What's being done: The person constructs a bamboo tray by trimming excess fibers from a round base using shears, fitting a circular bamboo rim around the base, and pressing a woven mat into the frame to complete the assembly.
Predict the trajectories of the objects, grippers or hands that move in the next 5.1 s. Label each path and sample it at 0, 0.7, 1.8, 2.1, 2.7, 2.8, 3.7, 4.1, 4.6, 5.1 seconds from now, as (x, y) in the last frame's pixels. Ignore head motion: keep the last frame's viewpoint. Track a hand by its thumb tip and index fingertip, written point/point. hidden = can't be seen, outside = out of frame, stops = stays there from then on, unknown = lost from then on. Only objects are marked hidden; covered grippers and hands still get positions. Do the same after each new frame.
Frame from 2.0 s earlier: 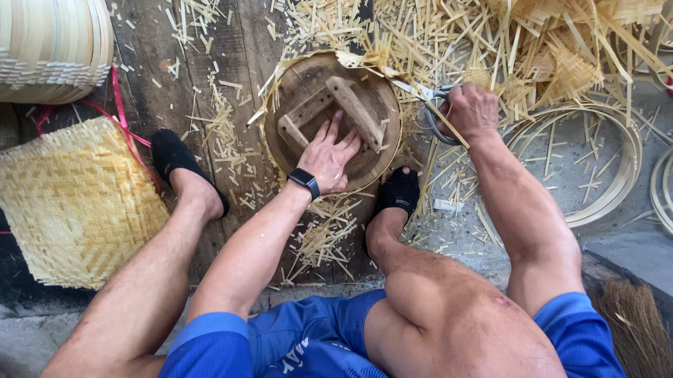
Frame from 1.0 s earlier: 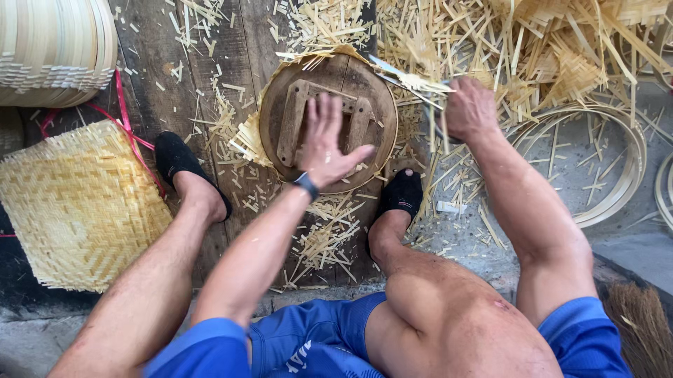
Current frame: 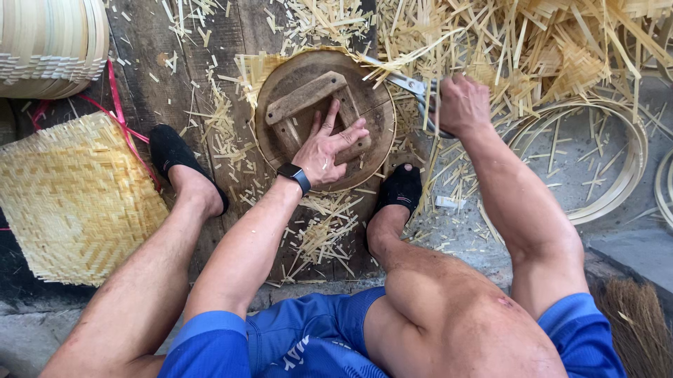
large metal shears: (419, 89) (393, 74) (424, 89) (396, 73) (403, 74) (437, 57) (485, 64) stops
round wooden stool mold: (324, 120) (322, 121) (327, 122) (329, 123) (327, 126) (327, 126) (322, 127) (324, 125) (329, 126) (333, 107)
left hand: (338, 168)/(367, 132) (357, 156)/(336, 108) (318, 177)/(352, 146) (324, 167)/(347, 153) (315, 172)/(342, 161) (317, 174)/(341, 162) (361, 62)/(350, 57) (279, 80)/(274, 81) (265, 115)/(261, 115) (278, 151)/(273, 154)
right hand: (423, 94)/(445, 92) (405, 90)/(430, 68) (444, 96)/(452, 93) (415, 88)/(437, 78) (426, 85)/(436, 82) (442, 72)/(445, 70) (385, 115)/(389, 118) (384, 147)/(386, 141) (388, 147)/(388, 139) (395, 134)/(395, 128)

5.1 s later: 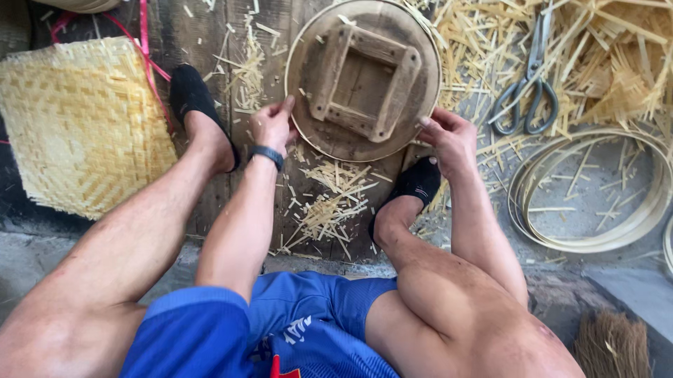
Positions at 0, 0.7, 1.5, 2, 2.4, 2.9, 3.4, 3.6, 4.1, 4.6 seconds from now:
round wooden stool mold: (363, 81) (362, 81) (430, 137) (441, 154) (400, 90) (365, 49) (353, 37) stops
round woven bamboo tray: (363, 81) (362, 81) (339, 43) outside hidden hidden hidden hidden hidden hidden
square woven bamboo mat: (82, 126) (82, 126) (82, 126) (82, 126) (82, 126) (56, 117) (35, 105) outside (56, 108) (159, 92)
left hand: (297, 113)/(289, 115) (316, 130)/(302, 129) (262, 70)/(273, 68) (310, 46)/(316, 42) (204, 54)/(150, 26) (171, 113)/(98, 104) (113, 106)/(109, 113) (59, 79)/(61, 83) (160, 120)/(119, 106) outside
right hand: (424, 123)/(424, 117) (420, 112)/(433, 102) (489, 137)/(463, 115) (502, 156)/(472, 141) (474, 101)/(442, 86) (416, 106)/(406, 102) (401, 130)/(387, 136) (401, 129)/(388, 135) (397, 135)/(386, 139) (406, 126)/(396, 129)

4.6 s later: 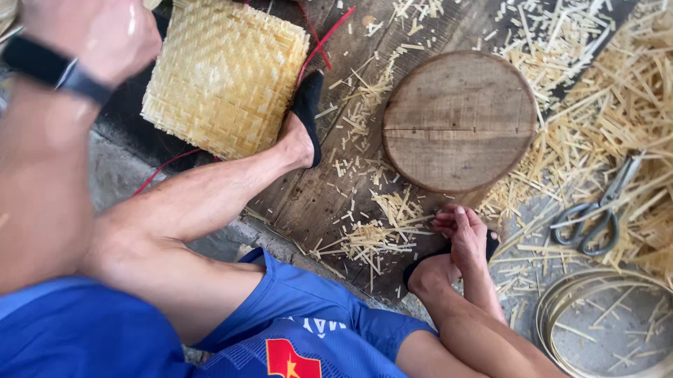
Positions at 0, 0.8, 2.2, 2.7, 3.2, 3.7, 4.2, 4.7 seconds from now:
square woven bamboo mat: (301, 93) (451, 140) (455, 145) (452, 144) (463, 170) stops
thin bamboo rim hoop: hidden hidden (612, 322) (618, 332) outside outside outside outside
left hand: (177, 49)/(158, 26) (382, 117)/(369, 106) (382, 137)/(372, 130) (371, 129)/(365, 114) (380, 111)/(355, 59) (530, 132)/(578, 134) (546, 128)/(499, 205) (503, 116)/(485, 169)
right hand: (460, 208)/(448, 207) (481, 182)/(491, 173) (424, 193)/(445, 162) (522, 310)/(557, 318) (625, 368)/(615, 370) outside (480, 201)/(550, 202) (530, 181)/(596, 182)

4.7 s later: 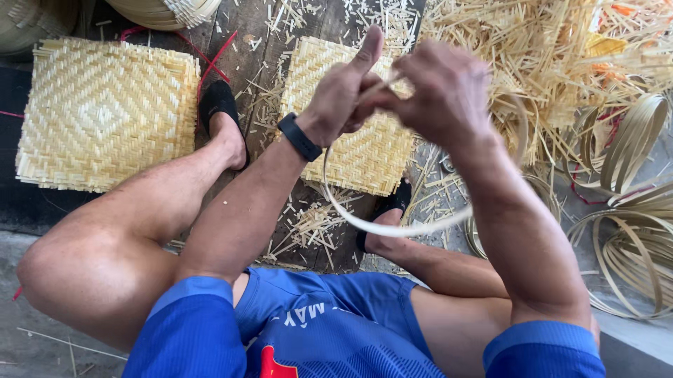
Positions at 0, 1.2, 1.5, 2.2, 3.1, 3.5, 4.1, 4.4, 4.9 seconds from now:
thin bamboo rim hoop: (425, 149) (392, 80) (380, 89) (342, 122) (348, 123) (351, 123) (347, 123) (350, 117) (351, 117)
left hand: (341, 42)/(354, 95) (270, 32)/(279, 61) (264, 46)/(276, 69) (282, 113)/(280, 105) (286, 119)/(282, 111) (287, 124)/(283, 120) (284, 119)/(285, 109) (289, 113)/(284, 103) (332, 103)/(326, 97)
right hand: (380, 85)/(416, 71) (501, 71)/(466, 73) (494, 78)/(470, 107) (399, 135)/(403, 124) (400, 131)/(406, 126) (402, 135)/(407, 131) (403, 134)/(404, 135) (388, 134)/(399, 124) (311, 180)/(321, 147)

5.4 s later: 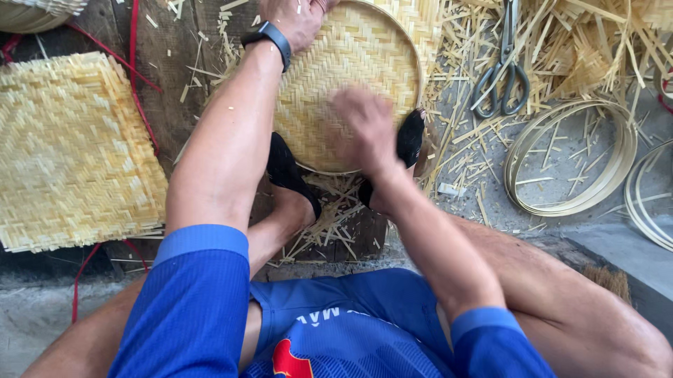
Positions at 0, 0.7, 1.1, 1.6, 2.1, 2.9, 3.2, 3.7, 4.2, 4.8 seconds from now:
large metal shears: (505, 65) (505, 65) (505, 65) (505, 65) (505, 65) (505, 65) (505, 65) (505, 65) (505, 65) (491, 83)
round wooden stool mold: hidden hidden hidden hidden hidden hidden hidden hidden (352, 79) (345, 93)
square woven bamboo mat: (346, 82) (341, 74) (347, 75) (342, 90) (343, 97) (326, 186) (326, 186) (339, 96) (362, 71) (359, 84)
thin bamboo rim hoop: (344, 83) (341, 71) (350, 72) (344, 86) (343, 94) (328, 177) (328, 177) (340, 98) (359, 81) (353, 89)
right hand: (322, 122)/(331, 87) (417, 20)/(437, 7) (425, 13)/(409, 56) outside (297, 12)/(341, 28) (569, 161)/(582, 146) (440, 163)/(445, 150) (403, 106)/(406, 105) (466, 74)/(427, 77) (475, 122)/(499, 109)

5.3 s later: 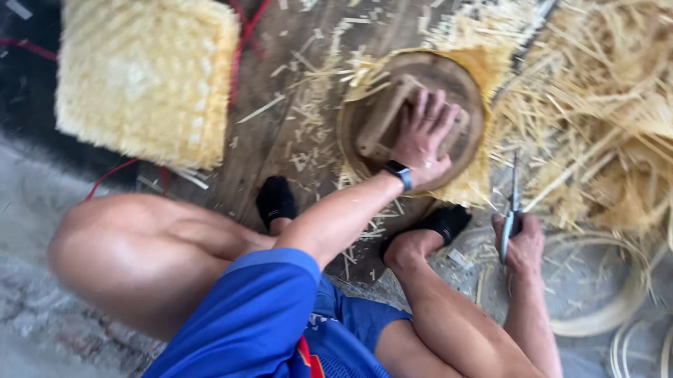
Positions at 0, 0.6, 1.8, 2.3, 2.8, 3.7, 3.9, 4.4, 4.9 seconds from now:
large metal shears: (513, 212) (495, 168) (480, 159) (485, 151) (472, 132) (476, 137) (480, 140) (485, 153) (480, 160)
round wooden stool mold: (412, 120) (411, 142) (397, 135) (398, 135) (397, 136) (404, 133) (406, 129) (403, 128) (405, 139)
square woven bamboo mat: (419, 122) (419, 146) (416, 139) (419, 136) (418, 138) (427, 134) (430, 128) (430, 125) (433, 135)
thin bamboo rim hoop: (412, 120) (413, 142) (414, 137) (418, 137) (417, 138) (427, 136) (429, 132) (427, 130) (429, 140)
left hand: (445, 158)/(456, 105) (428, 184)/(460, 137) (425, 169)/(401, 117) (409, 180)/(420, 129) (390, 187)/(416, 143) (436, 166)/(436, 108) (424, 170)/(438, 117) (408, 180)/(440, 147) (399, 181)/(429, 158)
right hand: (495, 218)/(513, 221) (487, 179)/(508, 177) (492, 180)/(500, 170) (487, 170)/(502, 159) (478, 150)/(499, 147) (478, 156)/(506, 150) (482, 161)/(495, 162) (481, 167)/(494, 175) (475, 170)/(489, 178)

